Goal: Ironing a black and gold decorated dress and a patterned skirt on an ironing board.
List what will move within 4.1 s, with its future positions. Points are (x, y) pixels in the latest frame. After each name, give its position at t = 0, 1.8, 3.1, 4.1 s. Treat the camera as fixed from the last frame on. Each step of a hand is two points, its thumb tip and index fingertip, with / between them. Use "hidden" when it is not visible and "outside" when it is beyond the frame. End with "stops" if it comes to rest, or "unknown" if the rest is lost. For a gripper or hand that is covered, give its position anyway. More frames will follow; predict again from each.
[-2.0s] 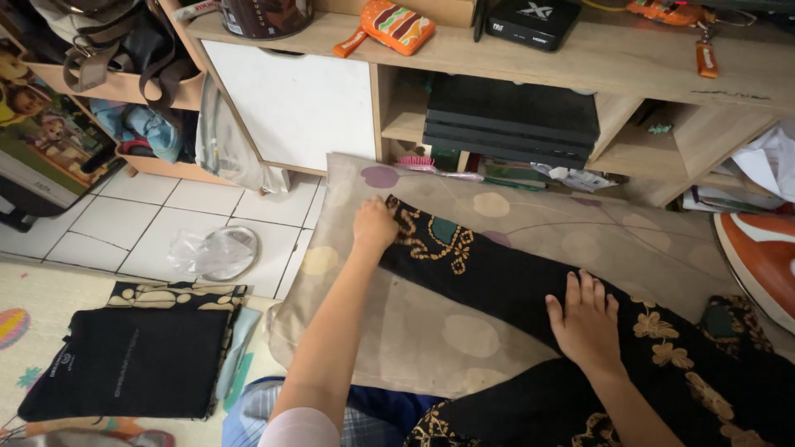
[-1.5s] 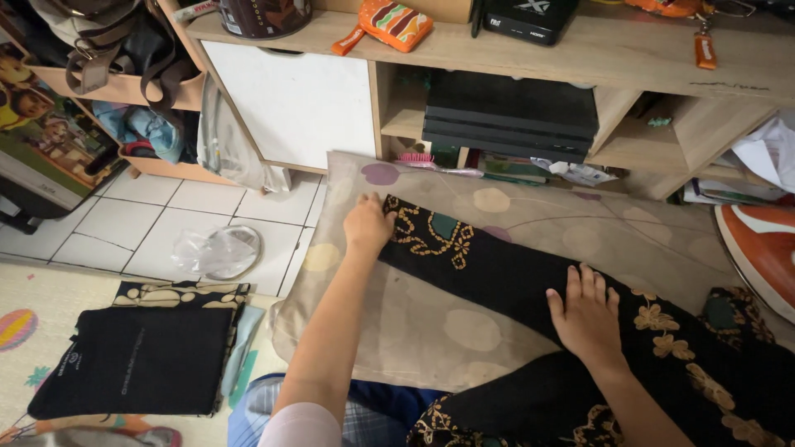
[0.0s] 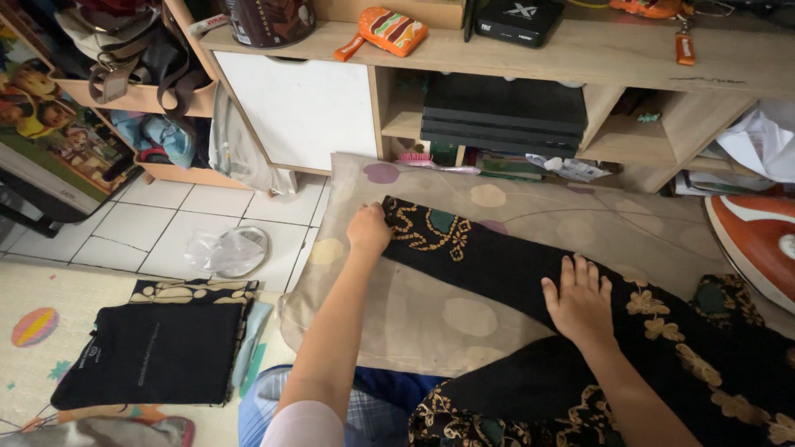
black dress with gold embroidery: (634, 372) (615, 373) (609, 365) (601, 359)
orange and white iron: (760, 248) (762, 269) (490, 247) (477, 261)
left hand: (383, 224)/(380, 214) (384, 242)/(369, 231) (374, 237)/(365, 244) (363, 258)/(354, 257)
right hand: (547, 281)/(569, 257) (769, 258)/(783, 243) (463, 229)/(494, 219) (451, 250)/(480, 231)

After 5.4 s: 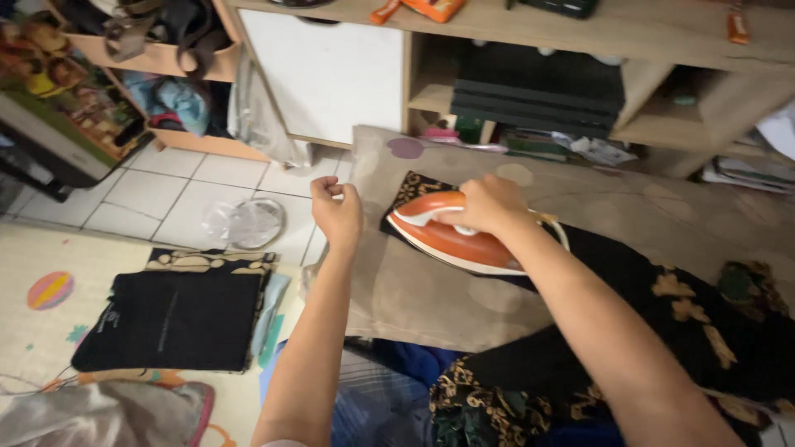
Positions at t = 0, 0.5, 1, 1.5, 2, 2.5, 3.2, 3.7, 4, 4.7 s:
black dress with gold embroidery: (634, 333) (634, 333) (634, 333) (634, 333) (634, 333) (634, 333) (633, 329) (626, 319) (612, 312) (593, 307)
orange and white iron: (466, 233) (629, 239) (610, 246) (492, 209) (482, 228) (636, 263) outside outside outside outside
left hand: (348, 185)/(335, 179) (465, 218)/(451, 189) (445, 214)/(431, 183) (388, 196)/(370, 178) (368, 196)/(354, 183) (494, 184)/(479, 168) (640, 242)/(639, 227) (584, 208)/(582, 199) (509, 142)/(510, 136) (452, 151)/(447, 142)
right hand: (438, 222)/(469, 206) (601, 214)/(644, 209) (584, 229)/(621, 219) (469, 200)/(497, 185) (455, 216)/(483, 199) (615, 250)/(645, 239) outside outside outside (678, 231)/(679, 223)

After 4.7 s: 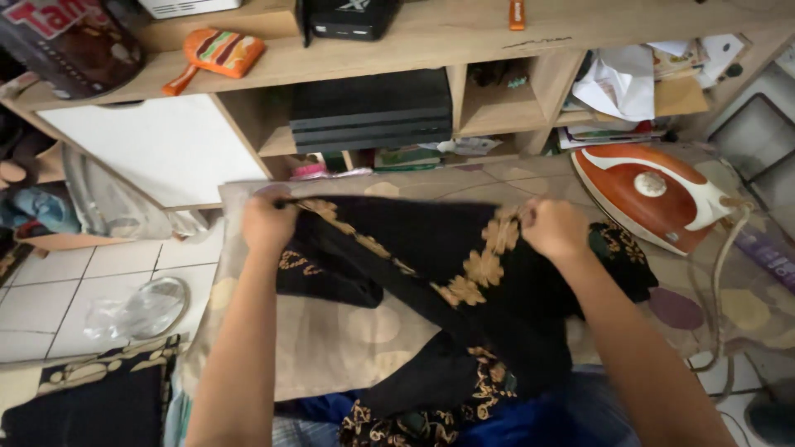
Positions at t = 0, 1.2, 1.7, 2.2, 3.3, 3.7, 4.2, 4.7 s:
black dress with gold embroidery: (472, 317) (418, 334) (430, 310) (429, 308) (417, 297) (423, 296) (410, 295) (403, 303)
left hand: (294, 204)/(288, 196) (195, 247)/(204, 247) (303, 215)/(279, 196) (347, 206)/(341, 202) (298, 283)/(294, 287) (345, 293)/(348, 311) (314, 314)/(327, 303) (284, 316)/(274, 321)
right hand: (523, 222)/(525, 213) (565, 212)/(590, 221) (481, 197)/(497, 180) (464, 184)/(467, 176) (506, 248)/(521, 253) (513, 302)/(541, 319) (494, 290)/(499, 266) (518, 279)/(529, 264)

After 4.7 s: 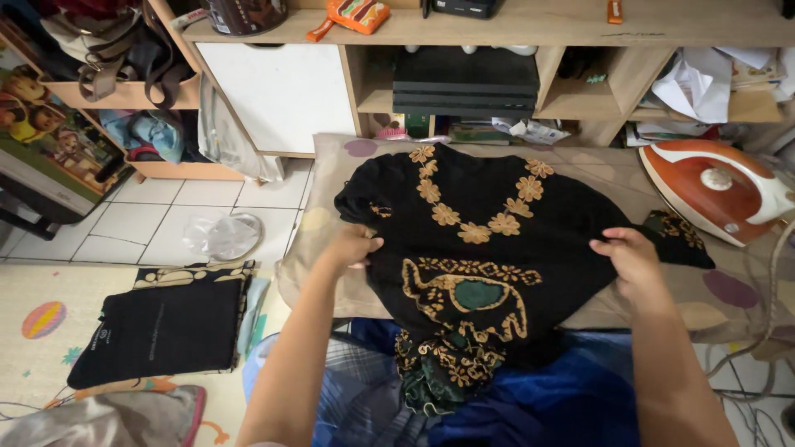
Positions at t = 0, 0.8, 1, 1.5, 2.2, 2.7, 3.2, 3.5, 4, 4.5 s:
black dress with gold embroidery: (478, 255) (491, 261) (489, 259) (487, 259) (483, 240) (484, 243) (488, 245) (491, 248) (491, 248) (491, 240)
left hand: (384, 240)/(374, 243) (363, 234)/(349, 235) (386, 198)/(374, 201) (385, 172)/(367, 154) (411, 146)/(406, 134) (425, 134)/(421, 131) (455, 232)/(437, 204) (453, 212)/(434, 187) (427, 148)/(423, 157) (438, 207)/(432, 192)
right hand: (594, 243)/(605, 232) (595, 250)/(609, 248) (586, 207)/(597, 207) (564, 168)/(577, 168) (541, 149)/(547, 133) (510, 142)/(523, 133) (558, 231)/(571, 220) (558, 234)/(568, 224) (553, 222)/(557, 202) (554, 225)/(557, 206)

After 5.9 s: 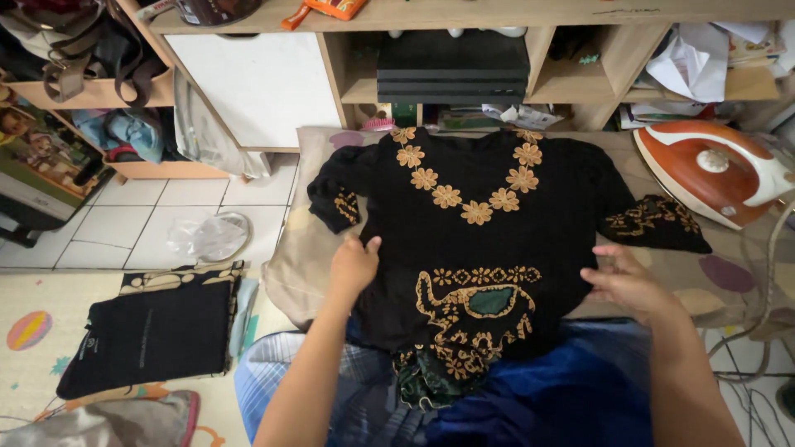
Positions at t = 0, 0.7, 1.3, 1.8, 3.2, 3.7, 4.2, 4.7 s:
left hand: (378, 239)/(357, 244) (369, 261)/(365, 263) (354, 260)/(343, 263) (369, 241)/(350, 242) (435, 177)/(420, 167) (527, 147)/(516, 126) (510, 153)/(505, 131) (448, 198)/(433, 180)
right hand: (588, 270)/(593, 251) (558, 279)/(565, 282) (652, 264)/(666, 278) (605, 238)/(622, 242) (563, 143)/(567, 130) (547, 135)/(556, 131) (727, 134)/(751, 125) (706, 147)/(749, 141)

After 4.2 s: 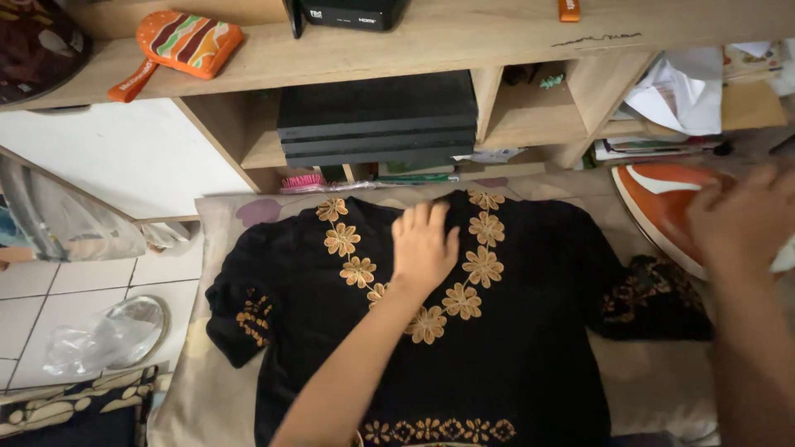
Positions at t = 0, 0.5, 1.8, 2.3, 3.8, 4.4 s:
orange and white iron: (689, 217) (700, 226) (527, 262) (427, 314) (329, 323) (572, 399)
left hand: (454, 234)/(444, 208) (380, 303)/(359, 280) (338, 306)/(331, 289) (264, 312)/(253, 299) (149, 350)/(150, 338) (347, 335)/(336, 308)
right hand: (716, 193)/(745, 184) (690, 204)/(740, 192) (493, 241)/(535, 226) (390, 315)/(421, 279) (280, 326)/(314, 288) (537, 384)/(575, 358)

